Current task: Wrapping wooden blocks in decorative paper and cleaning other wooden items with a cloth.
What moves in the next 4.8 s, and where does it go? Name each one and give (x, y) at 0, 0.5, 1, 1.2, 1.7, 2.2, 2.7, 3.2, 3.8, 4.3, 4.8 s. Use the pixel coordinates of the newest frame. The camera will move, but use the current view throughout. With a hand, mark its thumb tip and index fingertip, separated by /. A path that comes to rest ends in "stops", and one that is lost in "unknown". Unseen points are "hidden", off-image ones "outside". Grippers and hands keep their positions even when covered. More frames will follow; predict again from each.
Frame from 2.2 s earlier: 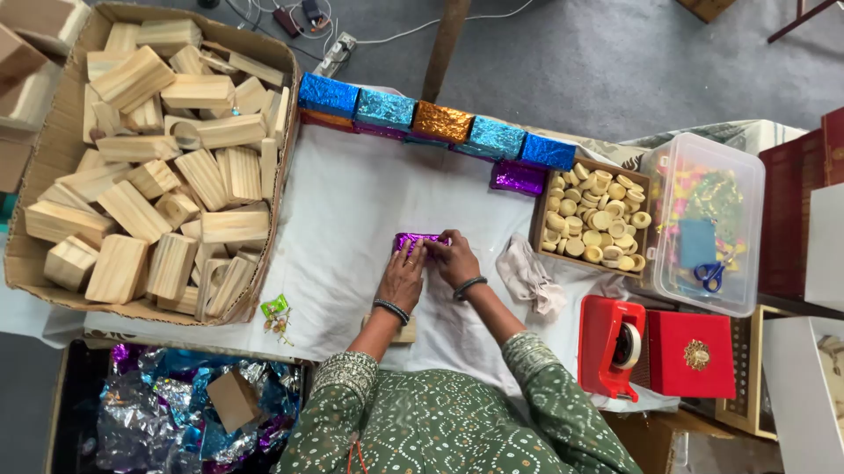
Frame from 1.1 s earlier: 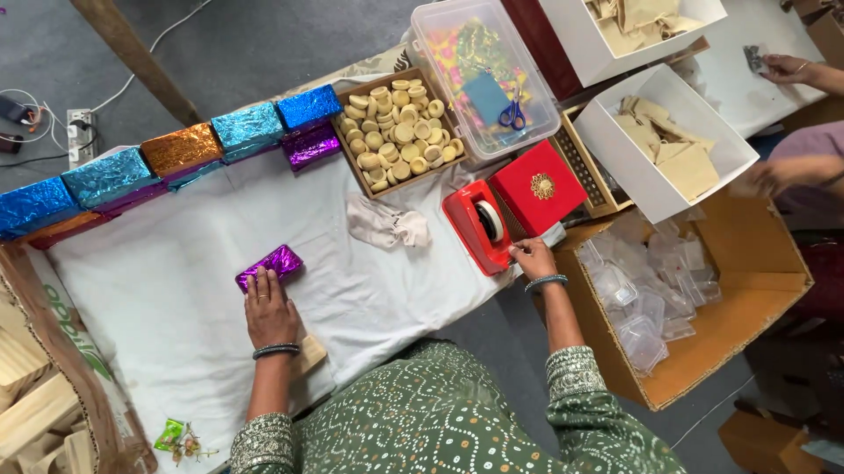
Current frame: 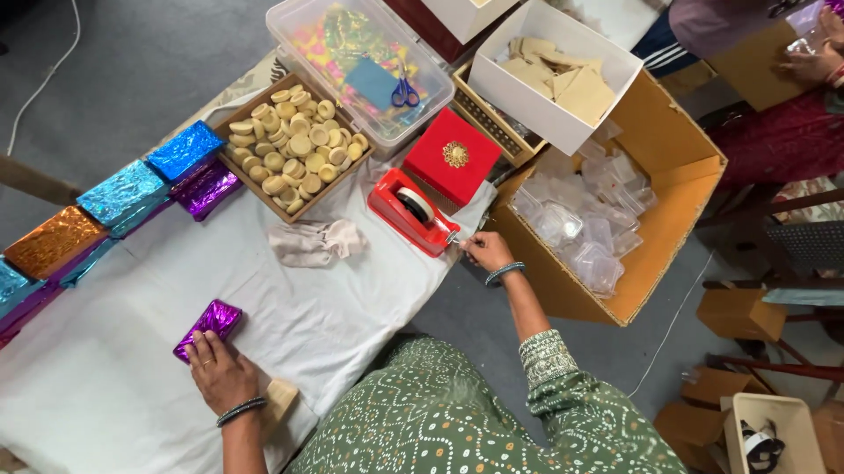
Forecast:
purple foil-wrapped block: (208, 330) (206, 331) (209, 333) (211, 331) (214, 354) (220, 357) (219, 354) (220, 358) (209, 358) (217, 337) (214, 342)
strip of clear tape: (458, 240) (458, 244) (461, 244) (465, 247) (383, 282) (219, 347) hidden hidden hidden hidden hidden
left hand: (238, 354)/(207, 330) (235, 356)/(205, 331) (237, 359)/(207, 334) (238, 357)/(210, 333) (236, 380)/(210, 354) (239, 381)/(212, 356) (240, 378)/(216, 356) (242, 385)/(218, 361) (239, 382)/(207, 361) (192, 364)/(172, 369) (182, 362)/(181, 371)
right hand: (461, 243)/(465, 250) (460, 247)/(463, 252) (460, 246)/(463, 252) (463, 250)/(469, 252) (386, 284)/(395, 283) (215, 346)/(221, 341) (217, 346)/(223, 336) (218, 350)/(223, 323) (238, 327)/(255, 308) (228, 327)/(237, 305) (245, 329)/(229, 309)

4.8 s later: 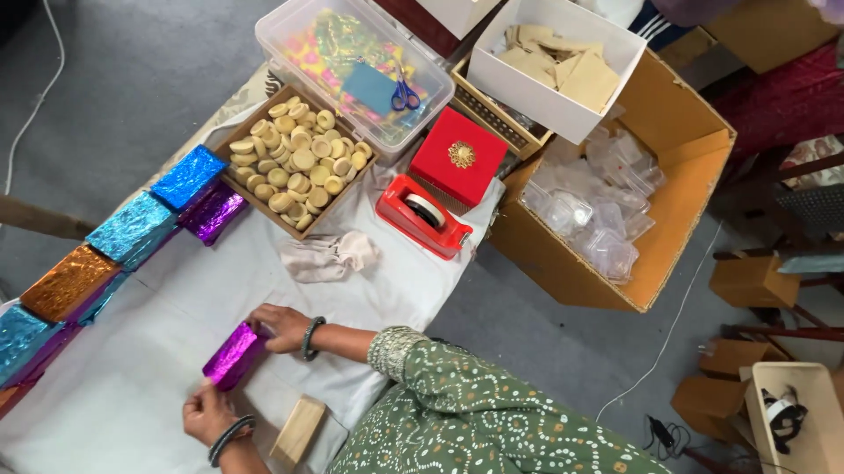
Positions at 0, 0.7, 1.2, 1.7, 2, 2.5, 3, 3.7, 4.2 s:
purple foil-wrapped block: (236, 355) (256, 360) (278, 341) (275, 314) (223, 292) (190, 273) (176, 264) (178, 271) (178, 271)
left hand: (207, 378)/(206, 386) (247, 375)/(224, 374) (230, 383)/(226, 375) (215, 422)/(234, 419) (219, 421)/(238, 419) (211, 419)/(234, 416) stops
right hand: (266, 342)/(249, 323) (272, 347)/(275, 328) (294, 324)/(297, 311) (294, 299)/(297, 291) (237, 277)/(246, 268) (217, 287)/(218, 265) (174, 270)/(189, 278) (229, 262)/(235, 257) (279, 288)/(270, 272)

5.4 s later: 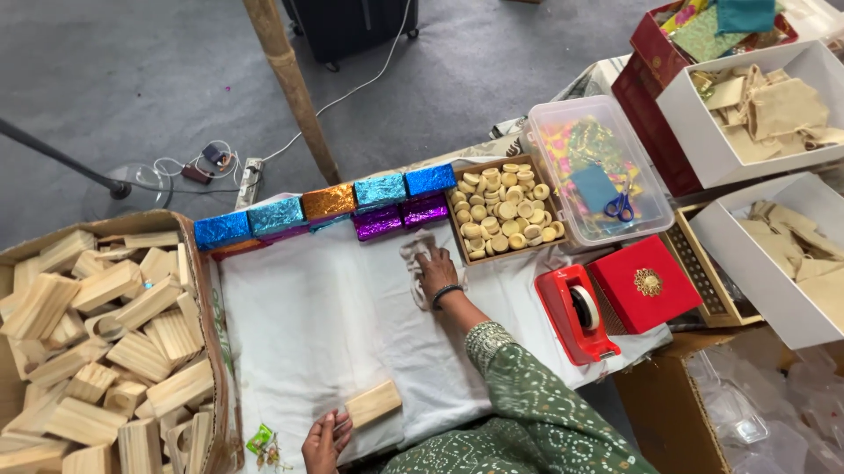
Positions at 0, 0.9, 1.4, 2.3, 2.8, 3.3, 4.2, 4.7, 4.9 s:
pale pink cloth: (425, 267) (485, 310) (470, 307) (481, 300) (472, 293) (476, 299) stops
wooden two-well box with swivel lid: (84, 424) (84, 424) (84, 424) (84, 424) (84, 424) (84, 424) (84, 424) (62, 415) (26, 430)
left hand: (330, 414)/(336, 410) (466, 378)/(463, 346) unknown
right hand: (420, 276)/(418, 253) (492, 335)/(488, 318) (465, 341)/(462, 314) (475, 327)/(471, 310) (446, 296)/(458, 289) (451, 333)/(457, 308) (456, 343)/(464, 313) stops

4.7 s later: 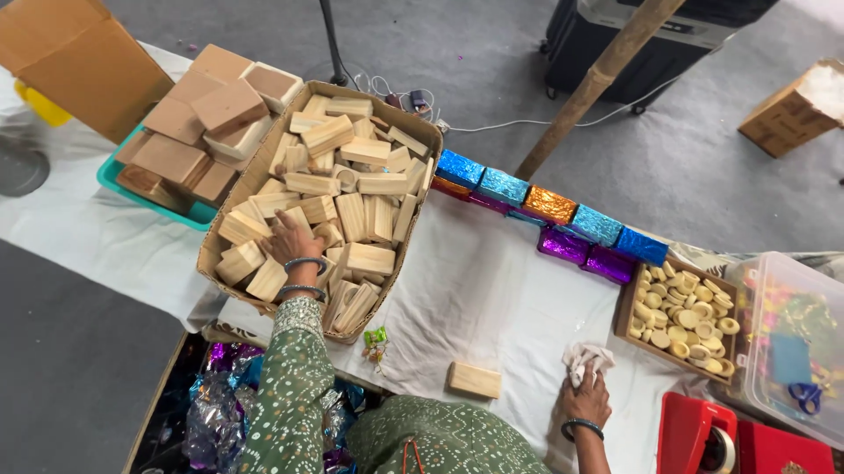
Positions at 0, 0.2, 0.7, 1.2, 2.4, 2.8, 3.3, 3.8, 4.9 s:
pale pink cloth: (585, 362) (587, 363) (588, 364) (582, 362) (517, 310) (522, 323) (510, 336) (556, 309) (532, 329)
wooden two-well box with swivel lid: (293, 220) (276, 213) (282, 216) (494, 272) (500, 278) (516, 295) (526, 279) (518, 313) (538, 288)
left hand: (321, 237)/(274, 208) (303, 223)/(258, 207) (280, 212)/(295, 189) (473, 251)/(483, 242) (489, 296)/(486, 286) (514, 276)/(529, 292) (516, 273)/(527, 273) (511, 291)/(530, 306) (531, 289)/(536, 276)
right hand: (565, 377)/(591, 360) (564, 378)/(590, 359) (567, 377)/(592, 361) (567, 378)/(581, 359) (507, 314)/(514, 308) (525, 335)/(518, 309) (526, 313)/(519, 303) (557, 309)/(560, 287) (542, 307)/(536, 294)

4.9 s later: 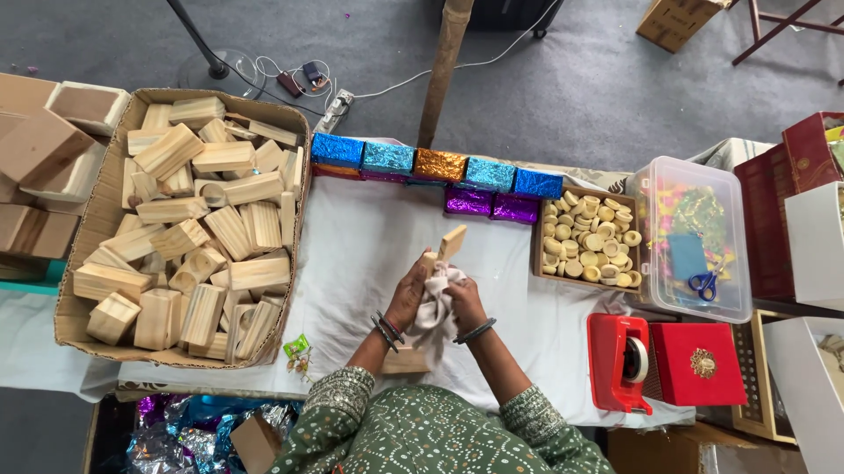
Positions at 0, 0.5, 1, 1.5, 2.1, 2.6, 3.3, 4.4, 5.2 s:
pale pink cloth: (437, 305) (457, 276) (473, 264) (480, 258) (444, 260) (432, 324) (430, 309) (414, 309) (432, 291)
wooden two-well box with swivel lid: (433, 263) (420, 287) (433, 300) (431, 294) (429, 289) (418, 274) (421, 297) (411, 269) (410, 280)
left hand: (423, 267)/(431, 249) (407, 267)/(432, 276) (425, 277)/(442, 291) (420, 273)/(438, 288) (417, 261)/(437, 273) (393, 253)/(421, 255) (417, 270)/(438, 285) (399, 247)/(414, 240) (392, 250)/(416, 244)
right hand: (442, 281)/(434, 269) (462, 289)/(461, 267) (476, 258)/(479, 245) (476, 264)/(487, 246) (452, 266)/(456, 248) (443, 320)/(436, 305) (441, 316)/(434, 298) (423, 323)/(412, 296) (437, 275)/(438, 265)

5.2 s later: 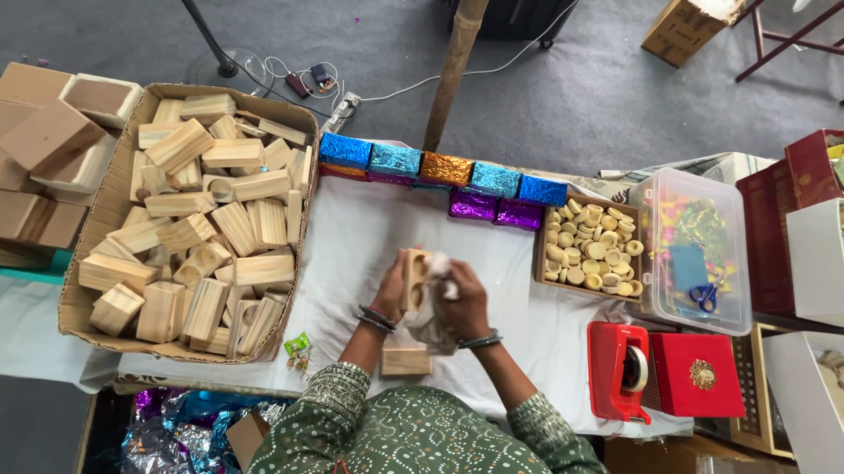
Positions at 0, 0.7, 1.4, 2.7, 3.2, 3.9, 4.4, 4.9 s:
pale pink cloth: (438, 292) (443, 307) (421, 303) (436, 282) (457, 292) (459, 306) (464, 297) (459, 305)
wooden two-well box with swivel lid: (415, 280) (432, 266) (421, 275) (420, 267) (396, 266) (398, 305) stops
left hand: (400, 250)/(423, 245) (431, 263)/(431, 237) (403, 256)/(431, 258) (407, 263)/(418, 243) (360, 250)/(385, 236) (384, 300)/(379, 278) stops
right hand: (444, 277)/(446, 267) (456, 275)/(445, 269) (421, 308)/(421, 294) (431, 273)/(427, 267) (466, 286)/(470, 276) (436, 302)/(443, 285) (441, 305)/(437, 290) (465, 298)/(466, 280)

